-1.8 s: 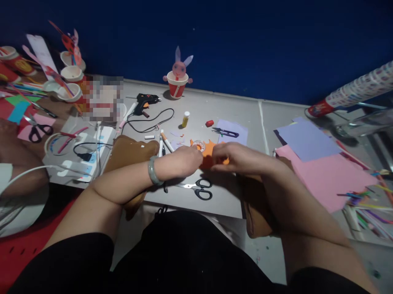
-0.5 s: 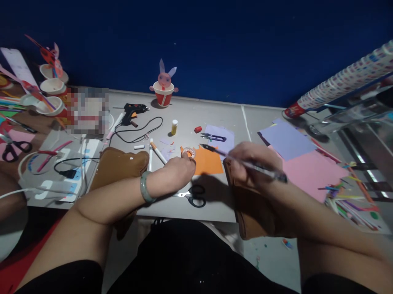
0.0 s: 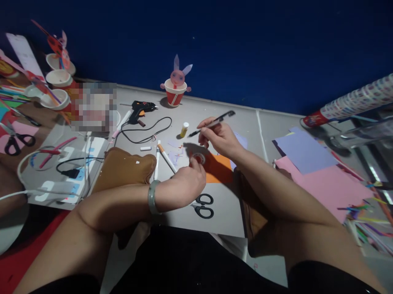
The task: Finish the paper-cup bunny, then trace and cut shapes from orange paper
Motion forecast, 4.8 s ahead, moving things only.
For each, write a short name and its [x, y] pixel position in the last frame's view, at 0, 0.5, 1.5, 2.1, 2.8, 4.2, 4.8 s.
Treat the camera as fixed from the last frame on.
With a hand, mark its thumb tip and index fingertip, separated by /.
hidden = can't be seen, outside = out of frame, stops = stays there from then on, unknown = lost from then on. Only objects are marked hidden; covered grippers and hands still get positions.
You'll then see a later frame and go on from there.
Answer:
black pen: [212, 123] [217, 147] [214, 154] [208, 150] stops
left hand: [194, 174]/[201, 163] [192, 178]/[199, 164] [194, 181]/[201, 169] [191, 185]/[194, 180] [191, 185]/[196, 180] [190, 185]/[194, 181] [198, 184]/[203, 171]
right hand: [200, 129]/[197, 130] [207, 164]/[208, 156] [208, 166]/[207, 161] [202, 167]/[196, 155] [202, 165]/[198, 157] stops

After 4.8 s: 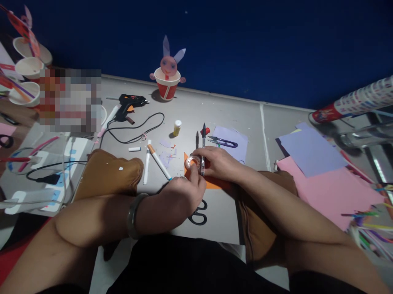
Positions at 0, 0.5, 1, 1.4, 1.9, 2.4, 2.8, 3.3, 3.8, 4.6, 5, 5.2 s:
black pen: [203, 149] [204, 150] [205, 150] [228, 148] [190, 138] [176, 147] [174, 146] [181, 138] [189, 134] [208, 133] [218, 139] [221, 143]
left hand: [190, 188]/[197, 174] [188, 187]/[198, 170] [187, 188]/[196, 173] [188, 190]/[194, 178] [191, 192]/[193, 186] unknown
right hand: [197, 167]/[192, 159] [198, 166]/[192, 160] [200, 169]/[192, 158] [214, 151]/[200, 143] [180, 153]/[183, 156] [177, 160]/[184, 161] [176, 157]/[182, 159] [178, 150]/[185, 153] [182, 145]/[187, 146] [195, 143]/[200, 146] [201, 147]/[204, 152] [204, 149]/[207, 154]

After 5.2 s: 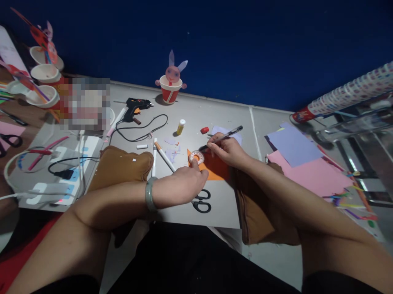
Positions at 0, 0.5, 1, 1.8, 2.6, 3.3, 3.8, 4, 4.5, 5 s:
black pen: [221, 138] [229, 152] [226, 170] [217, 184] [209, 186] [203, 189] [205, 188] [220, 191] [222, 158] [209, 154]
left hand: [195, 181]/[198, 177] [195, 181]/[199, 173] [192, 179]/[202, 168] [190, 175]/[199, 165] [189, 173]/[195, 166] [189, 174]/[196, 166] [190, 173]/[195, 166] [189, 171]/[195, 165] [189, 170]/[195, 165] [191, 165]/[194, 164]
right hand: [206, 144]/[209, 149] [211, 153]/[216, 156] [213, 165]/[213, 168] [204, 176]/[207, 181] unknown

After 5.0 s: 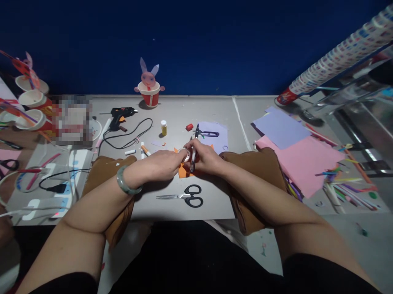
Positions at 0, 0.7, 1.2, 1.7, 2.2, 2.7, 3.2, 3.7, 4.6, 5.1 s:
black pen: [194, 149] [218, 138] [225, 138] [218, 140] [219, 136] [216, 137] [198, 149] [195, 150] stops
small clear tape roll: [186, 155] [201, 132] [208, 129] [200, 135] [200, 136] [198, 137] [185, 155] [183, 154] stops
left hand: [177, 163]/[181, 161] [177, 141]/[180, 139] [182, 138]/[176, 136] [188, 186]/[183, 184] [180, 182]/[181, 177] [179, 183]/[177, 185] stops
right hand: [186, 163]/[188, 152] [202, 132]/[211, 131] [211, 127]/[216, 128] [200, 137]/[211, 131] [199, 139]/[212, 131] [196, 143]/[209, 133] [184, 163]/[189, 151] [182, 162]/[185, 151] stops

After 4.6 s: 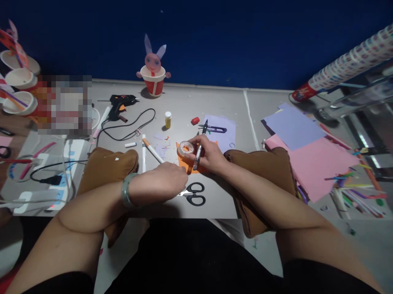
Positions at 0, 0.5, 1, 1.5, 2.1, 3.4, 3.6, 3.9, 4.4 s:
black pen: [200, 146] [199, 146] [199, 146] [199, 147] [199, 146] [199, 147] [202, 145] [226, 136] [221, 133]
left hand: [182, 182]/[177, 184] [183, 183]/[177, 184] [183, 183]/[177, 184] [182, 182]/[178, 185] [181, 181]/[178, 184] [180, 170]/[184, 155] [179, 171]/[185, 155] [176, 171]/[184, 153] [174, 169]/[185, 153]
right hand: [186, 155]/[189, 146] [186, 155]/[189, 146] [186, 157]/[189, 146] [186, 158]/[189, 147] [185, 158]/[189, 147] [188, 158]/[189, 147] [192, 155]/[191, 143] [215, 129]/[207, 123] [199, 134]/[199, 134]

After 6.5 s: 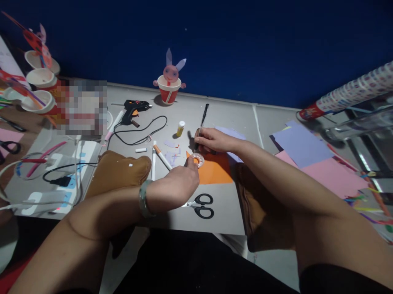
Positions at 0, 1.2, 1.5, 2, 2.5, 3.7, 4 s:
black pen: [201, 125] [226, 177] [222, 182] [215, 188] [207, 189] [191, 195] [194, 196]
left hand: [182, 178]/[194, 165] [185, 177]/[193, 168] [184, 177]/[191, 170] [183, 176]/[190, 171] [182, 179]/[188, 169] [182, 181]/[202, 149] [182, 182]/[202, 151]
right hand: [192, 140]/[197, 143] [209, 170]/[211, 175] [206, 173]/[209, 178] [199, 179]/[201, 183] [194, 180]/[194, 181] [188, 177]/[185, 174] [192, 177]/[188, 177]

